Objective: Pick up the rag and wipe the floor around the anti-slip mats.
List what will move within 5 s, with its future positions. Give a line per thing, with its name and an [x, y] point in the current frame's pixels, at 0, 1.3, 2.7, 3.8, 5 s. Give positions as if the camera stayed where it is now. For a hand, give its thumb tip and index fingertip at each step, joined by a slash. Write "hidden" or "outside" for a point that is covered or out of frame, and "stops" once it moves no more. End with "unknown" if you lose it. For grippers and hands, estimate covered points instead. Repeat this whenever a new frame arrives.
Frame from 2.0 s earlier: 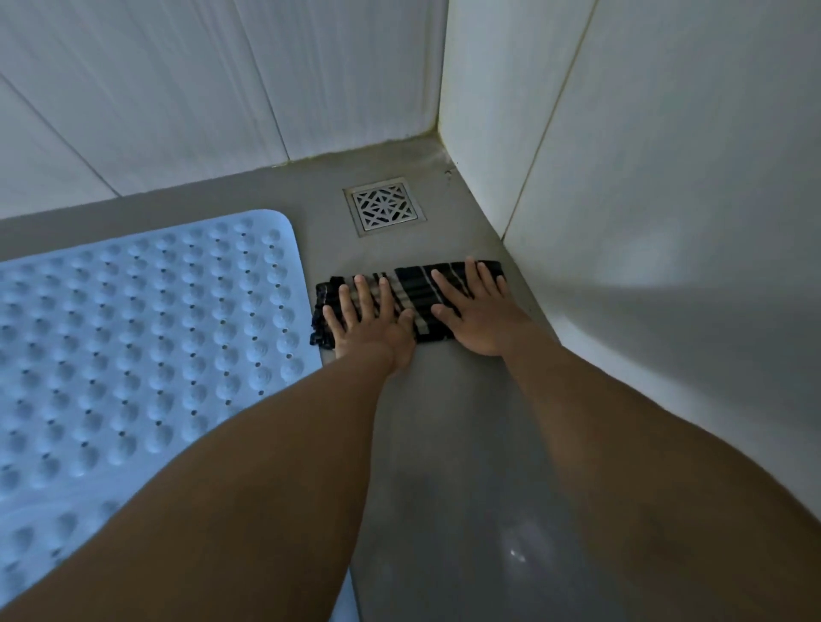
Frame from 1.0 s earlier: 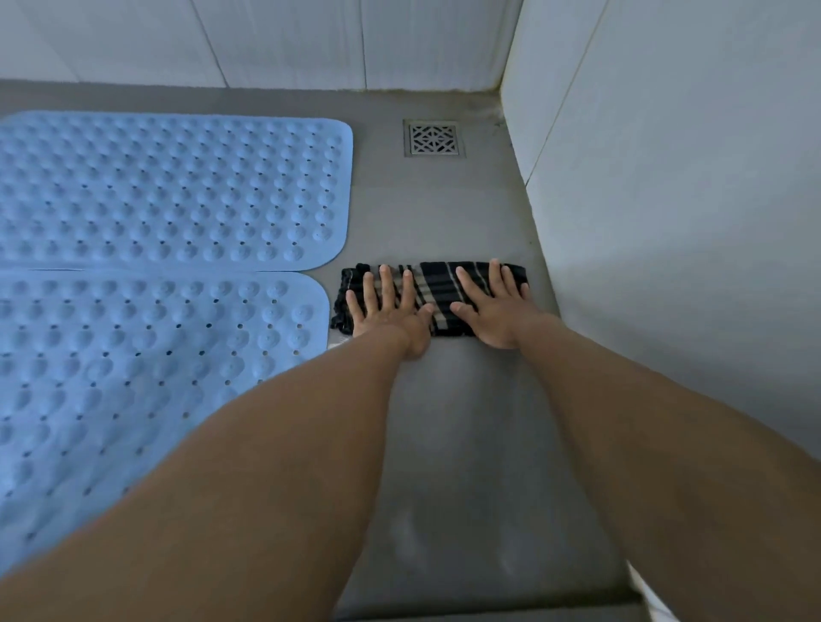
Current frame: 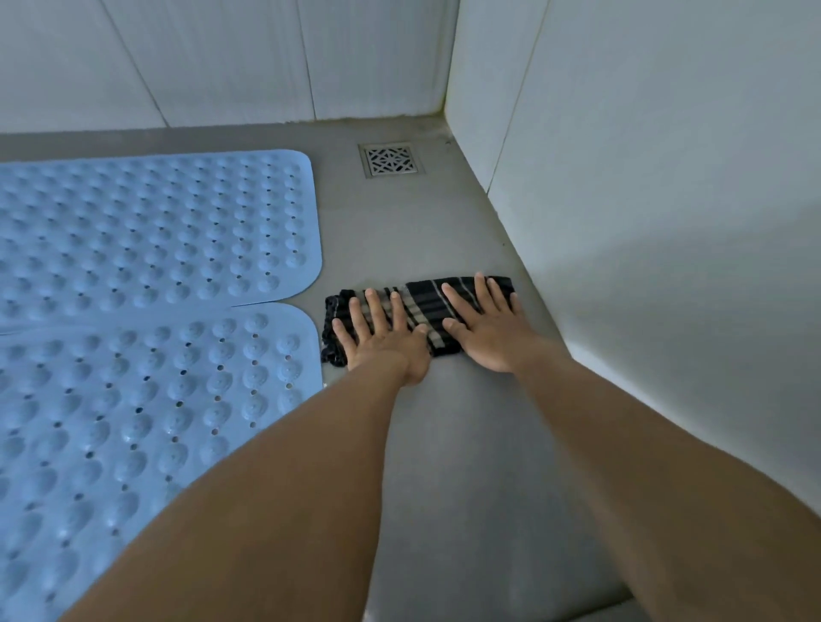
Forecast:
black and white plaid rag: [418, 317] [465, 529] outside outside outside
left hand: [419, 321]/[392, 290] [470, 563]/[431, 486] outside/[451, 616] outside outside
right hand: [448, 317]/[448, 282] [506, 553]/[502, 492] outside/[509, 586] outside outside

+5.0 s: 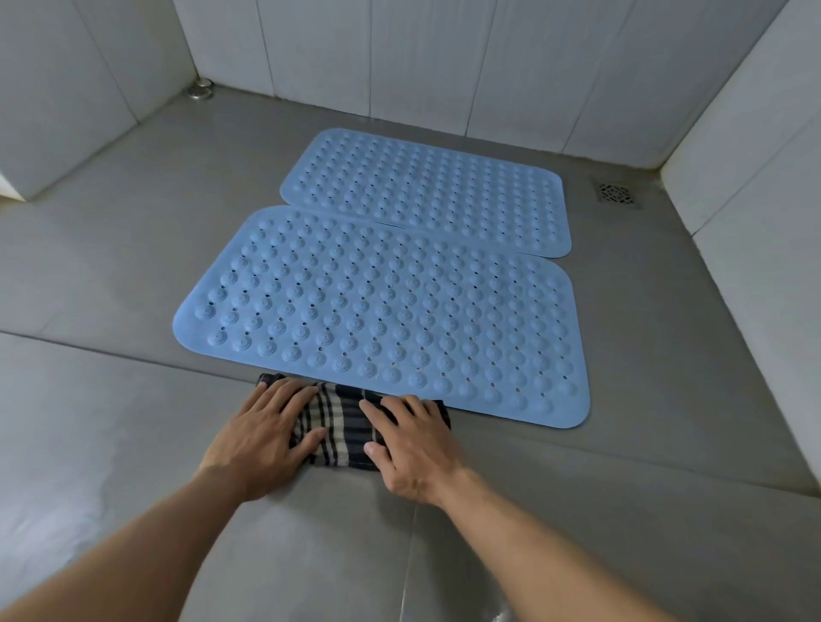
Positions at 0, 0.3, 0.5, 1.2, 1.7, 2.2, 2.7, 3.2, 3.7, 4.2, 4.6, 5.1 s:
black and white plaid rag: [345, 425] [286, 413] [256, 404] [134, 375] [77, 340] [73, 312] [118, 264] [131, 248] [174, 202] [211, 170] [231, 156] [253, 138]
left hand: [325, 426]/[314, 389] [261, 413]/[256, 378] [224, 407]/[218, 369] [102, 372]/[105, 330] [47, 326]/[62, 301] [43, 303]/[49, 274] [91, 265]/[87, 238] [108, 248]/[101, 222] [155, 196]/[149, 181] [194, 163]/[190, 149] [216, 147]/[213, 133] [238, 132]/[234, 119]
right hand: [370, 440]/[368, 403] [306, 431]/[309, 396] [270, 424]/[278, 392] [144, 400]/[168, 367] [67, 371]/[101, 339] [77, 336]/[105, 305] [136, 283]/[148, 251] [148, 267]/[160, 235] [189, 214]/[200, 190] [227, 178]/[236, 159] [248, 164]/[254, 146] [267, 144]/[273, 128]

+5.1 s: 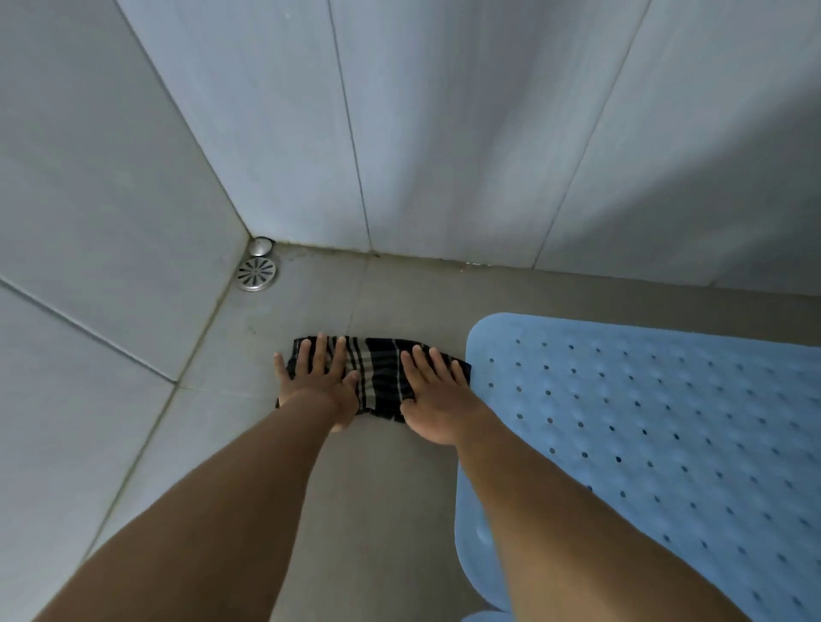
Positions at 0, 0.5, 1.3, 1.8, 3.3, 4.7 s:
black and white plaid rag: [377, 377] [386, 326] [416, 285] [449, 174] hidden hidden
left hand: [350, 370]/[336, 336] [360, 322]/[350, 287] [372, 262]/[365, 253] [398, 143]/[388, 132] unknown
right hand: [407, 396]/[407, 349] [410, 343]/[410, 304] [457, 269]/[460, 267] [526, 144]/[519, 154] unknown

